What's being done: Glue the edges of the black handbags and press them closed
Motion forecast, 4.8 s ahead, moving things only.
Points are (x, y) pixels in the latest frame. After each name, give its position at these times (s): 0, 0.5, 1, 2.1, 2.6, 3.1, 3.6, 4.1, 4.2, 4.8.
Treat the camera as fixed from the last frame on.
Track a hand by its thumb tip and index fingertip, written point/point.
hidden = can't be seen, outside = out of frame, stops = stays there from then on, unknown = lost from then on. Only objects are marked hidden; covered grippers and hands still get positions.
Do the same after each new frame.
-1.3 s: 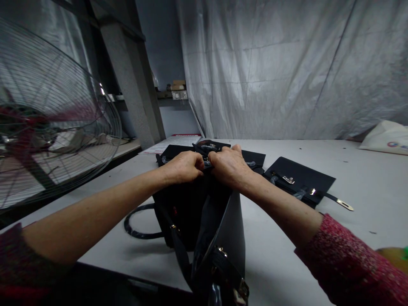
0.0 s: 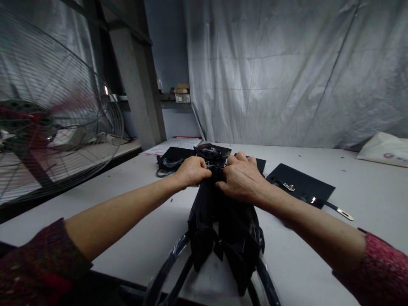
black handbag with plastic-wrapped handles: (220, 219) (220, 219) (220, 218) (215, 218) (215, 219) (213, 217) (215, 219) (222, 220) (221, 219) (214, 209)
left hand: (207, 174)/(206, 174) (207, 174)/(204, 173) (207, 174)/(204, 174) (209, 175)/(206, 173) (210, 175)/(211, 174) (208, 173)/(209, 173) (215, 173)/(214, 172) (218, 172)/(217, 172) (218, 172)/(216, 171) (196, 172)/(190, 174)
right hand: (219, 180)/(228, 181) (227, 176)/(229, 175) (218, 174)/(219, 170) (218, 169)/(216, 171) (217, 168)/(218, 171) (219, 167)/(218, 170) (220, 172)/(219, 167) (226, 175)/(226, 167) (225, 175)/(226, 167) (251, 161)/(252, 166)

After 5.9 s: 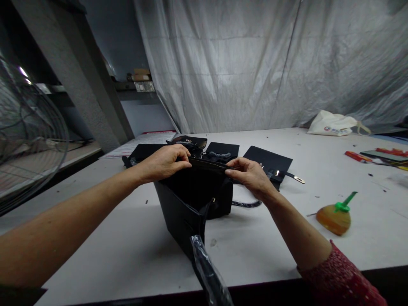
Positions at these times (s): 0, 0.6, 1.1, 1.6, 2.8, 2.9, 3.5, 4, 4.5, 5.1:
black handbag with plastic-wrapped handles: (193, 201) (193, 201) (193, 201) (192, 202) (192, 203) (191, 203) (190, 201) (191, 199) (193, 197) (202, 203)
left hand: (192, 164)/(186, 166) (194, 158)/(189, 160) (195, 158)/(189, 161) (193, 157)/(188, 161) (188, 158)/(185, 162) (186, 158)/(182, 162) (180, 159)/(178, 162) (179, 158)/(177, 163) (176, 170)/(176, 158) (184, 165)/(182, 164)
right hand: (225, 171)/(227, 169) (224, 168)/(223, 168) (226, 166)/(225, 168) (220, 163)/(219, 164) (204, 159)/(205, 161) (203, 159)/(204, 161) (197, 159)/(198, 161) (199, 160)/(199, 162) (194, 162)/(194, 164) (204, 164)/(203, 166)

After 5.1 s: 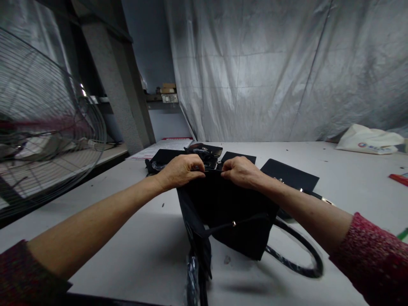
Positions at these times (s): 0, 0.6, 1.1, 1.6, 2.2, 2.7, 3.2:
left hand: (205, 175)/(203, 173) (203, 172)/(201, 173) (203, 173)/(201, 172) (198, 178)/(197, 174) (201, 175)/(199, 176) (205, 172)/(201, 175) (213, 173)/(211, 176)
right hand: (224, 174)/(223, 177) (223, 176)/(223, 179) (213, 172)/(211, 174) (215, 171)/(213, 173) (210, 172)/(209, 173) (214, 173)/(213, 172) (219, 172)/(217, 174)

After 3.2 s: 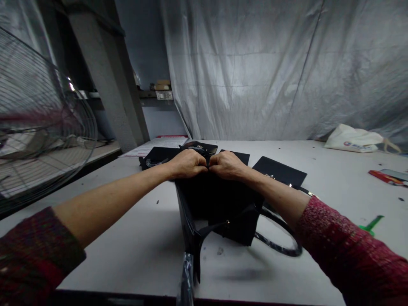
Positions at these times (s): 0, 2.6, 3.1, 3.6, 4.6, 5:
black handbag with plastic-wrapped handles: (215, 209) (242, 208) (239, 203) (233, 211) (226, 220) (224, 219)
right hand: (212, 168)/(211, 170) (274, 230)/(281, 243) (271, 227)/(273, 223) (300, 220)/(289, 210) (207, 184)/(217, 189) (207, 182)/(215, 187)

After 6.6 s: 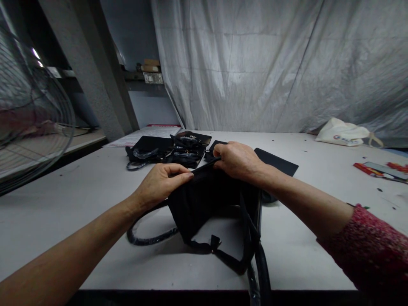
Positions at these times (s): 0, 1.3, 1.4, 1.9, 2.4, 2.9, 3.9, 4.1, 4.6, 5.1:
black handbag with plastic-wrapped handles: (215, 205) (213, 204) (213, 203) (217, 204) (222, 207) (223, 207) (226, 207) (227, 205) (226, 207) (239, 195)
left hand: (195, 176)/(192, 178) (209, 166)/(204, 170) (209, 166)/(205, 170) (213, 168)/(209, 173) (222, 168)/(214, 169) (221, 161)/(212, 167) (221, 164)/(216, 167) (221, 166)/(227, 165) (230, 164)/(224, 165) (216, 162)/(210, 164)
right hand: (216, 165)/(217, 157) (231, 161)/(228, 153) (230, 160)/(226, 154) (233, 159)/(227, 159) (231, 158)/(228, 158) (237, 160)/(234, 157) (237, 159)/(231, 158) (236, 159)/(231, 158) (238, 159)/(232, 160) (243, 142)/(240, 135)

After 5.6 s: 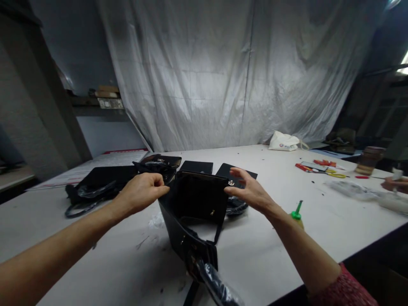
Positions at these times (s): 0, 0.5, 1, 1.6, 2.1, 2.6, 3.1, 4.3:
black handbag with plastic-wrapped handles: (194, 217) (195, 225) (196, 222) (196, 222) (195, 224) (193, 223) (192, 221) (190, 219)
left hand: (168, 187)/(160, 194) (200, 192)/(201, 184) (198, 178)/(195, 181) (198, 176)/(194, 179) (196, 175)/(192, 178) (192, 177)/(189, 179) (186, 174)/(185, 177) (180, 173)/(180, 175)
right hand: (226, 187)/(229, 171) (221, 191)/(221, 185) (220, 186)/(223, 186) (221, 183)/(218, 184) (212, 180)/(211, 183) (201, 177)/(201, 178) (203, 177)/(202, 179) (193, 177)/(194, 177)

